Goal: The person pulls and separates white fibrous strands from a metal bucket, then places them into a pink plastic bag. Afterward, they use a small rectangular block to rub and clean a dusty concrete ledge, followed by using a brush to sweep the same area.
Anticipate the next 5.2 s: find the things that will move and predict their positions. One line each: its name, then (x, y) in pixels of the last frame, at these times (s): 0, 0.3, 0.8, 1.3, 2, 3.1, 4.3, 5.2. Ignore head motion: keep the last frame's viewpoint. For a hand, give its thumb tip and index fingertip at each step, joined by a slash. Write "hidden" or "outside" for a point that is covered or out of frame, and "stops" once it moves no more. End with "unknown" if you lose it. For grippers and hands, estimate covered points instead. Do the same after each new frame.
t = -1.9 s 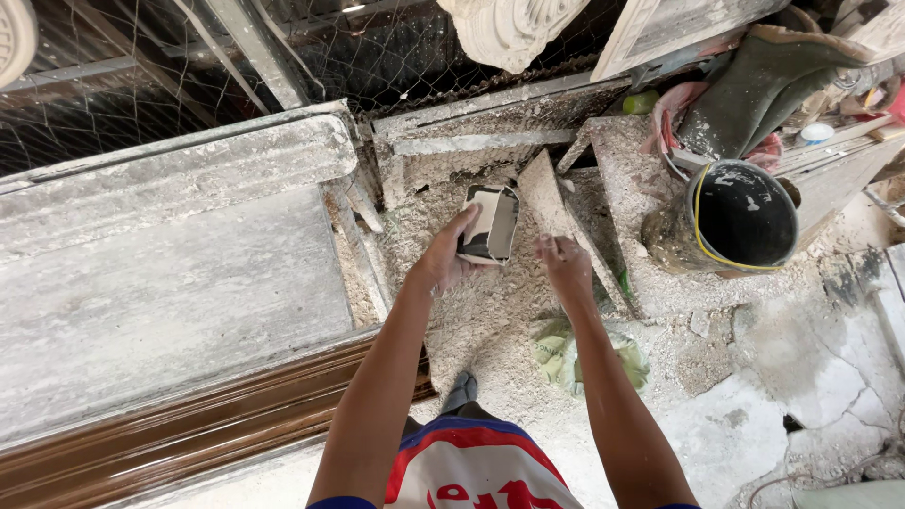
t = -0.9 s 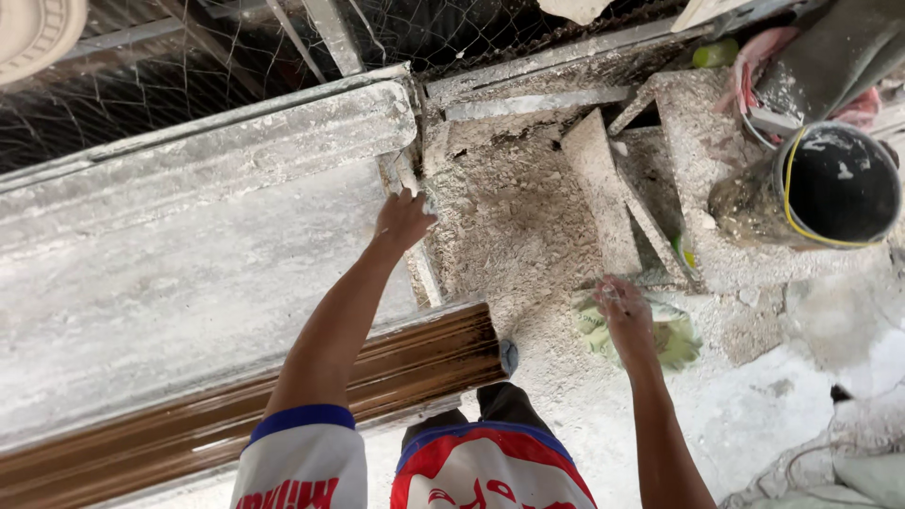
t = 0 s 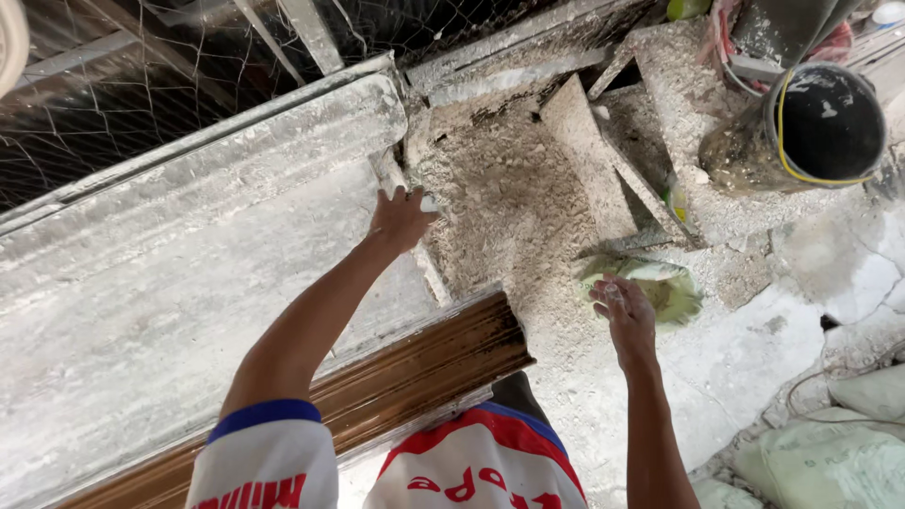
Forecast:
small black plaster-stained rectangular container: (426, 204) (423, 208) (420, 195) (426, 219) (437, 210) (388, 233) (327, 217) (230, 322)
left hand: (440, 224)/(456, 214) (428, 238)/(445, 221) (431, 224)/(452, 210) (430, 244)/(461, 222) (389, 195)/(429, 201) (407, 255)/(394, 224) (342, 241)/(296, 221) (390, 237)/(355, 233)
right hand: (613, 290)/(607, 279) (607, 285)/(602, 276) (620, 280)/(614, 272) (585, 274)/(580, 261) (565, 261)/(556, 247) (484, 244)/(482, 204) (520, 264)/(509, 240) (462, 255)/(459, 245)

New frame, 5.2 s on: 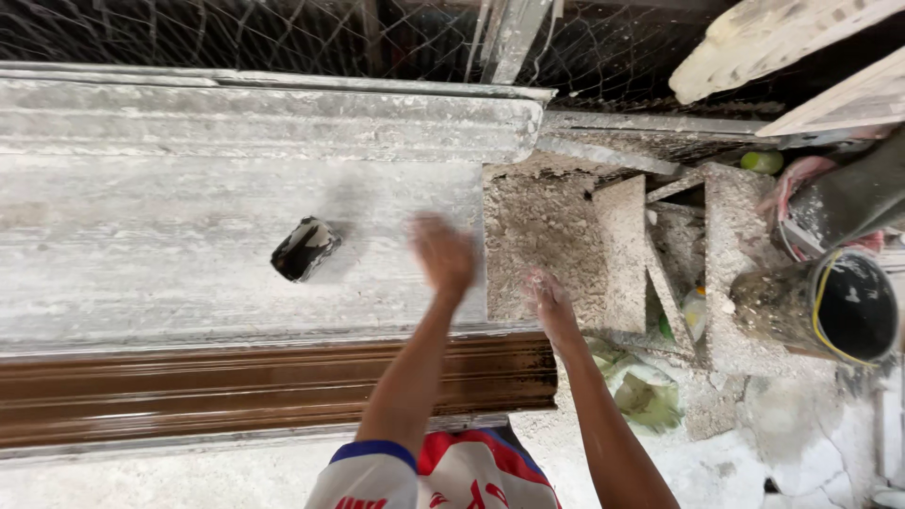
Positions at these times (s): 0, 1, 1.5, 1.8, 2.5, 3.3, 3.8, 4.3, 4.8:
small black plaster-stained rectangular container: (304, 249) (304, 249) (304, 249) (340, 244) (429, 246) (505, 237) stops
left hand: (475, 234)/(442, 216) (597, 210)/(599, 195) (261, 238)/(247, 235) (337, 253)/(327, 241) (438, 269)/(408, 226) (491, 258)/(502, 221) (500, 255)/(510, 221) (503, 245)/(514, 221) (493, 251)/(514, 227)
right hand: (539, 276)/(532, 267) (624, 222)/(648, 187) (548, 255)/(547, 242) (504, 265)/(504, 251) (540, 297)/(536, 281) (583, 316)/(576, 300) (596, 310)/(588, 296) (600, 317)/(592, 303) (595, 313)/(586, 299)

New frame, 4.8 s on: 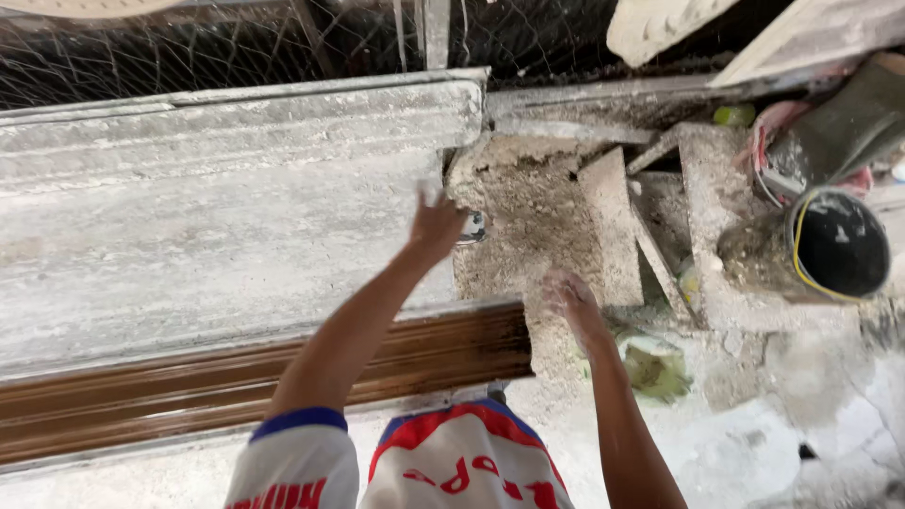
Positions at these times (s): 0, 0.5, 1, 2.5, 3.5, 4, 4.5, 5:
small black plaster-stained rectangular container: (470, 225) (478, 197) (477, 222) (438, 332) outside outside outside outside
left hand: (456, 238)/(473, 212) (464, 197)/(472, 211) (437, 226)/(471, 232) (423, 367)/(406, 347) outside outside outside outside
right hand: (559, 283)/(551, 271) (564, 284)/(556, 268) (543, 266)/(538, 247) (467, 318)/(477, 281) outside outside outside outside

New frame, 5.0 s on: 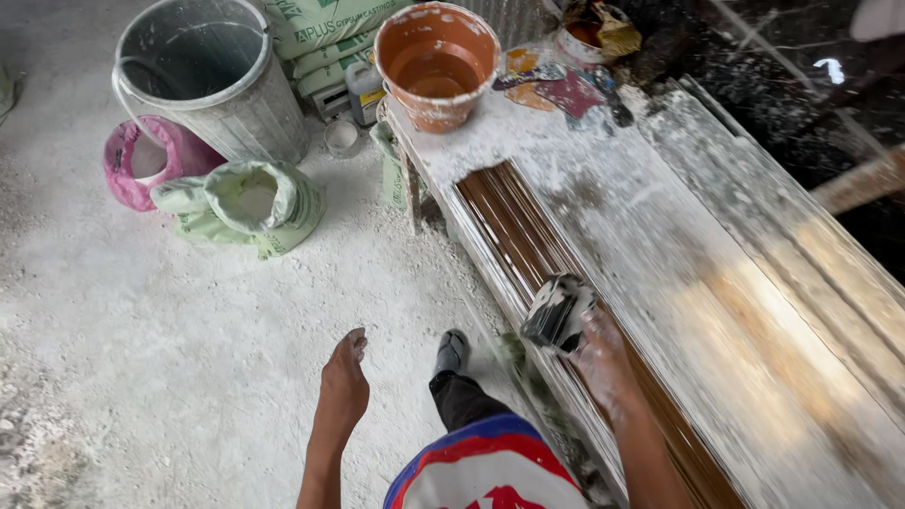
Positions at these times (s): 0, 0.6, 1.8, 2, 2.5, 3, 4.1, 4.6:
small black plaster-stained rectangular container: (557, 312) (555, 106) (551, 57) stops
left hand: (347, 367)/(359, 336) (345, 146)/(350, 154) outside outside outside outside outside outside
right hand: (583, 320)/(581, 311) (563, 110)/(584, 128) (680, 64)/(690, 75) outside outside outside outside outside

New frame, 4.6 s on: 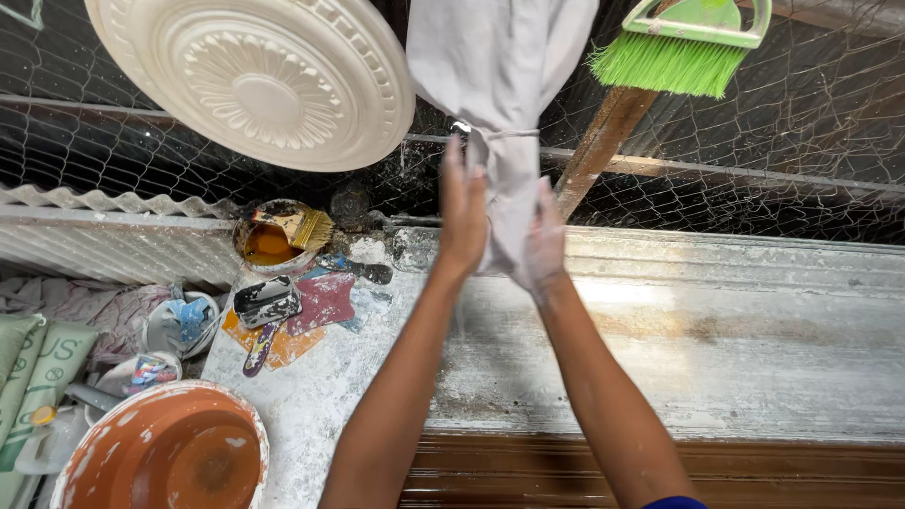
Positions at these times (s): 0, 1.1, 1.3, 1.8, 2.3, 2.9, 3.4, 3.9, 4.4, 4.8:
small black plaster-stained rectangular container: (267, 301) (267, 301) (267, 301) (267, 301) (267, 301) (267, 301) (267, 301) (292, 321) (383, 320) (379, 321)
white cloth: (498, 96) (484, 159) stops
putty knife with purple handle: (262, 344) (262, 344) (262, 344) (278, 327) (349, 343) (465, 312) (451, 329) (440, 345) (433, 355) (387, 386)
left hand: (476, 170)/(457, 138) (471, 329)/(460, 305) (358, 333)/(363, 341) (282, 341)/(272, 340) (352, 368)/(339, 349) (461, 335)/(459, 325) (454, 362)/(437, 345) (289, 323)/(277, 319) (366, 309)/(373, 306) (347, 274)/(346, 271)
right hand: (540, 187)/(502, 172) (490, 291)/(462, 297) (505, 311)/(484, 305) (551, 364)/(548, 376) (543, 374)/(537, 381) (494, 381)/(513, 348) (471, 354)/(453, 356) (450, 357)/(439, 364) (447, 375)/(434, 377) (396, 409)/(395, 416)

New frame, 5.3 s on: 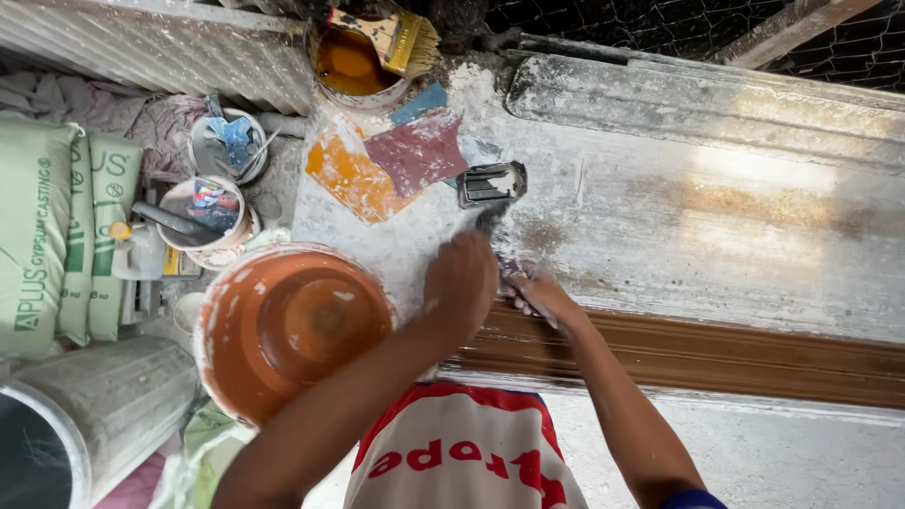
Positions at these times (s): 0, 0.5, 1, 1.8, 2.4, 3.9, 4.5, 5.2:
putty knife with purple handle: (513, 271) (579, 210) (587, 203) (579, 201) (574, 207) (594, 197) (580, 191) (576, 195)
dark scraper with blue and black handle: (485, 228) (589, 232) (594, 220) (580, 213) (592, 237) (587, 224) (580, 194) (596, 216)
left hand: (480, 253)/(471, 245) (587, 266)/(579, 252) (597, 258)/(597, 222) (600, 231)/(576, 222) (605, 234)/(574, 226) (601, 241)/(577, 230) (596, 235)/(579, 213) (613, 237)/(596, 238)
right hand: (508, 275)/(505, 280) (574, 250)/(575, 244) (588, 252)/(582, 229) (579, 246)/(574, 233) (573, 241)/(567, 241) (588, 257)/(603, 231) (582, 253)/(589, 240) (575, 261)/(576, 247)

